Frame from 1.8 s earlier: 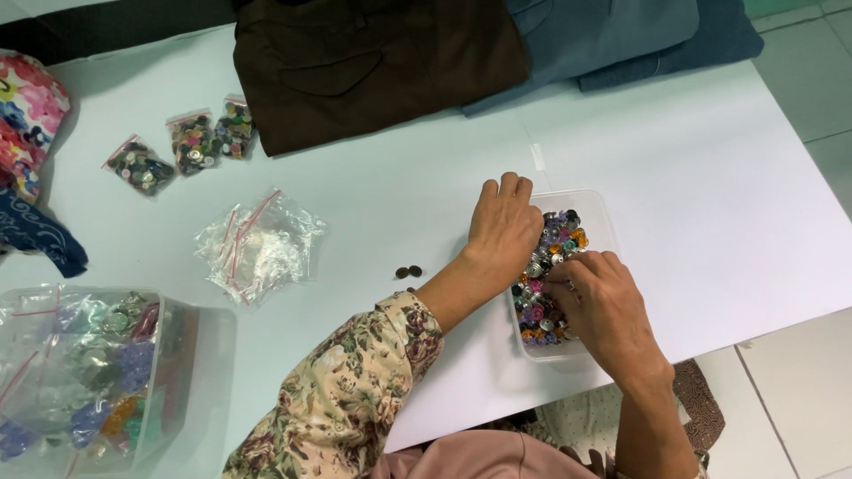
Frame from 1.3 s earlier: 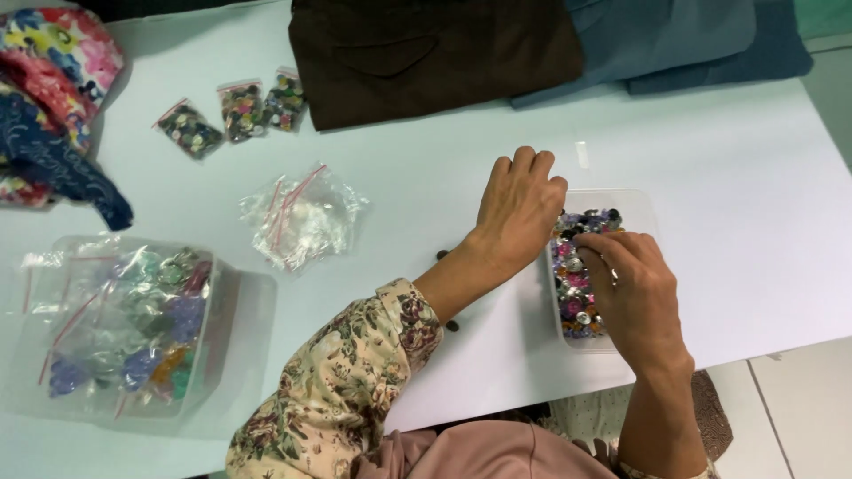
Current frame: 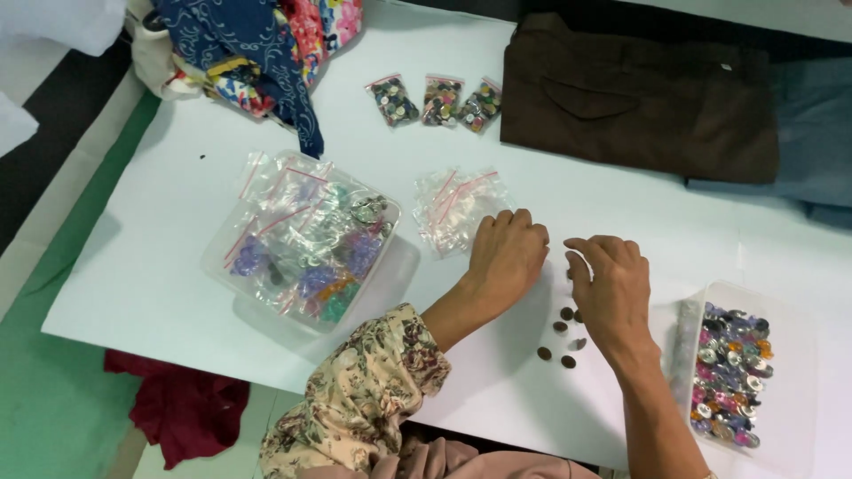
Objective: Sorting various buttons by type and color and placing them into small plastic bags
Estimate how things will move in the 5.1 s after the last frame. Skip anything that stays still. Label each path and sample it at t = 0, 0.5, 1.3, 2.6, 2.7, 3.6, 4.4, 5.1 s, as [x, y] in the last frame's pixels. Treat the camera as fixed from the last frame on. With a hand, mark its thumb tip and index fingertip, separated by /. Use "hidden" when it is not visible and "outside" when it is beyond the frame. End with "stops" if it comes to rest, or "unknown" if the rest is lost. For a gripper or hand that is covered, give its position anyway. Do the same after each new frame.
small clear zip bag with red seal: hidden [473, 218] [595, 232] [579, 260] [582, 262] [576, 268] [566, 262] [563, 267]
left hand: [539, 248]/[538, 246] [461, 235]/[462, 231] [593, 234]/[593, 230] [573, 248]/[562, 259] [570, 250]/[563, 261] [594, 282]/[593, 252] [578, 274]/[576, 244] [574, 284]/[574, 248]
right hand: [573, 254]/[570, 245] [484, 223]/[492, 208] [602, 255]/[598, 246] [576, 288]/[593, 271] [571, 290]/[590, 273] [595, 289]/[599, 273] [593, 283]/[590, 272] [586, 273]/[590, 258]

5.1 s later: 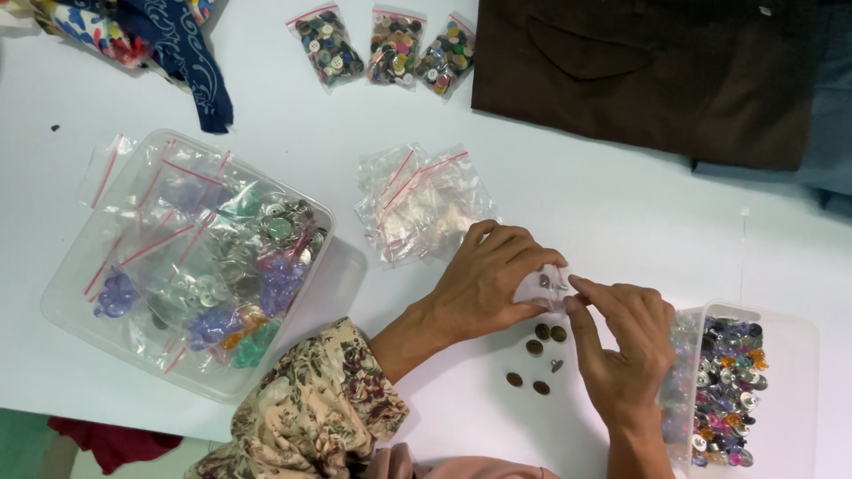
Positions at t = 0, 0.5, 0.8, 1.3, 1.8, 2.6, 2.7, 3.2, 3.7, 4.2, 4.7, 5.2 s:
bronze metal button: [542, 331] [542, 331] [542, 331] [542, 331] [542, 331] [535, 331] [535, 332] [570, 305] hidden hidden hidden hidden
bronze metal button: [556, 365] [556, 365] [556, 365] [556, 365] [556, 365] [556, 365] [556, 365] [556, 365] [556, 365] [555, 385] hidden hidden
bronze metal button: [541, 387] [541, 387] [541, 387] [541, 387] [541, 387] [541, 387] [541, 387] [541, 387] [541, 387] [540, 386] [572, 358] hidden
right hand: [571, 299]/[578, 283] [573, 312]/[582, 293] [559, 312]/[566, 298] [579, 295]/[587, 286] [579, 306]/[583, 294] [543, 335]/[544, 317] [540, 339]/[537, 319] [577, 314]/[577, 302] [583, 312]/[587, 294] [536, 398]/[544, 367] [564, 370]/[573, 350] [602, 316]/[605, 301]

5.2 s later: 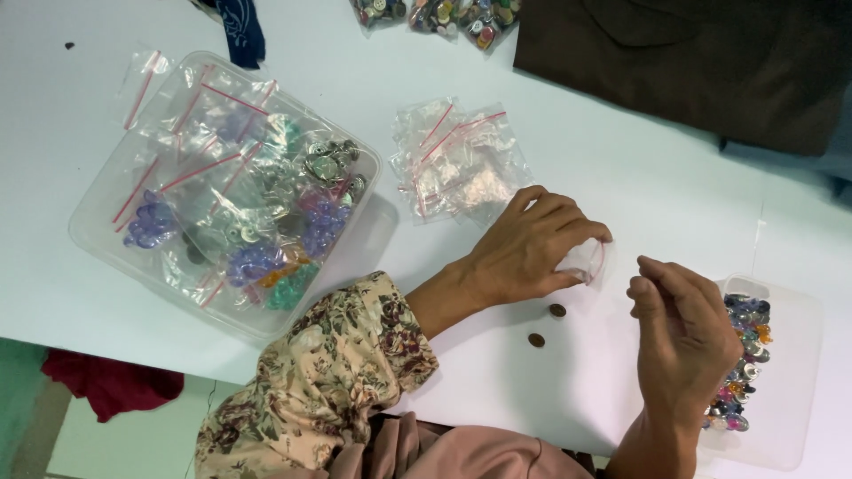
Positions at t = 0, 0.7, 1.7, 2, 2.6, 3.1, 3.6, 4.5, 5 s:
small clear zip bag with red seal: [583, 259] [584, 259] [595, 262] [618, 253] [635, 250] [624, 265] [627, 257] [606, 259] [619, 267]
left hand: [586, 280]/[602, 239] [591, 279]/[602, 240] [621, 249]/[649, 237] [610, 259]/[614, 237] [610, 279]/[610, 266] [583, 289]/[611, 252] [610, 272]/[602, 278] [585, 259]/[580, 260] [597, 271]/[587, 269]
right hand: [641, 278]/[646, 264] [566, 336]/[568, 317] [579, 287]/[590, 275] [618, 279]/[623, 266] [631, 280]/[632, 277] [613, 280]/[617, 273] [618, 278]/[625, 260] [600, 280]/[613, 287] [588, 284]/[601, 282]

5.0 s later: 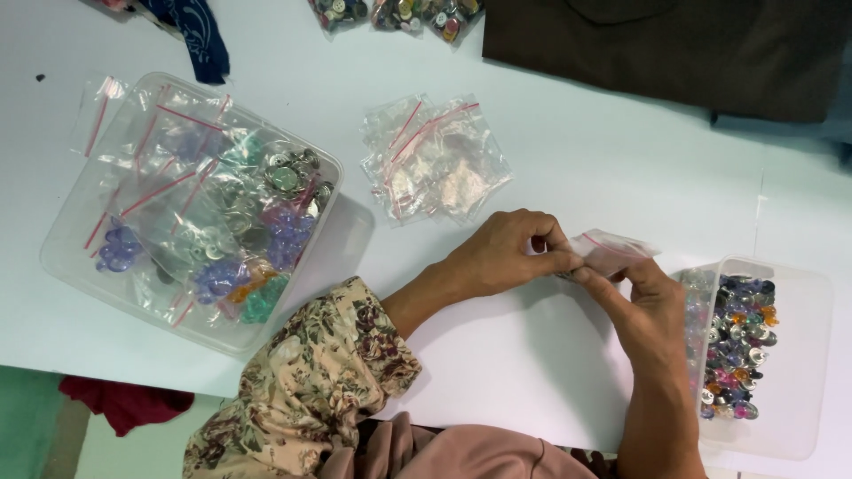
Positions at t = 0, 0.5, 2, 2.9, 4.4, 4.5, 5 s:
small clear zip bag with red seal: [599, 255] [606, 241] [590, 242] [583, 246] [588, 247] stops
left hand: [573, 261]/[566, 260] [579, 270]/[572, 263] [575, 254]/[566, 259] [571, 268]/[567, 263] [573, 273]/[559, 271] [568, 273]/[563, 276] [570, 280]/[553, 279]
right hand: [570, 275]/[583, 272] [595, 263]/[596, 271] [568, 274]/[578, 266] [587, 260]/[593, 256] [583, 258]/[588, 255] [615, 259]/[620, 248] [575, 264]/[581, 260]

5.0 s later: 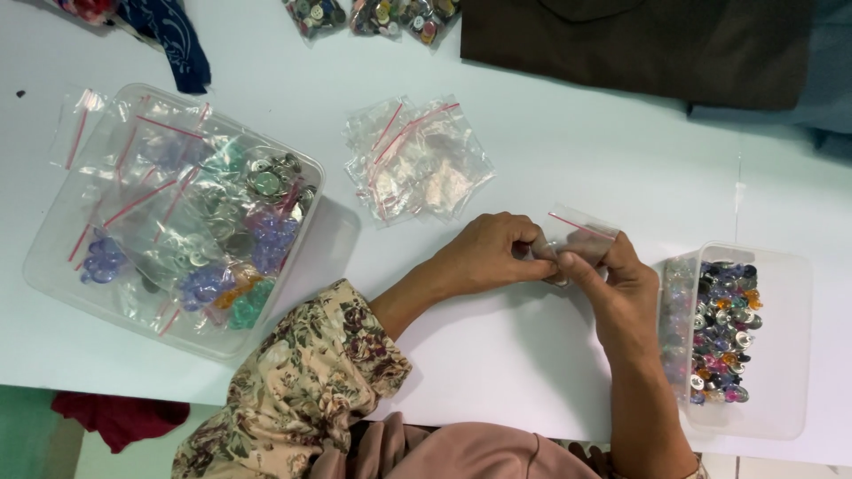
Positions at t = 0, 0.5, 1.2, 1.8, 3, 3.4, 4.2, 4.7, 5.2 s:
small clear zip bag with red seal: [572, 242] [566, 243] [574, 245] [578, 245] [571, 249] [564, 247] [568, 253] [564, 259] [561, 263]
left hand: [553, 272]/[537, 272] [560, 258]/[548, 252] [565, 258]/[555, 253] [567, 260]/[562, 253] [560, 265]/[555, 246] [546, 258]/[544, 253] [552, 272]/[543, 268] [565, 256]/[560, 246] [562, 254]/[550, 255]
right hand: [557, 256]/[563, 252] [573, 251]/[579, 245] [574, 253]/[580, 245] [579, 253]/[583, 248] [538, 271]/[542, 265] [560, 269]/[570, 264] [577, 260]/[586, 254] [575, 263]/[578, 253] [595, 261]/[602, 257]

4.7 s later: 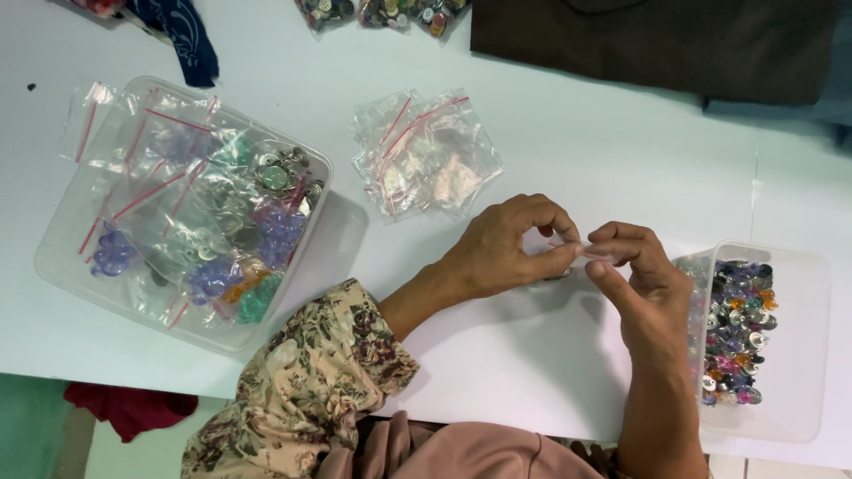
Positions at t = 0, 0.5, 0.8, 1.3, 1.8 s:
right hand: [586, 261]/[589, 250] [607, 258]/[614, 255] [592, 257]/[596, 250] [557, 268]/[566, 257] [532, 278]/[542, 271]

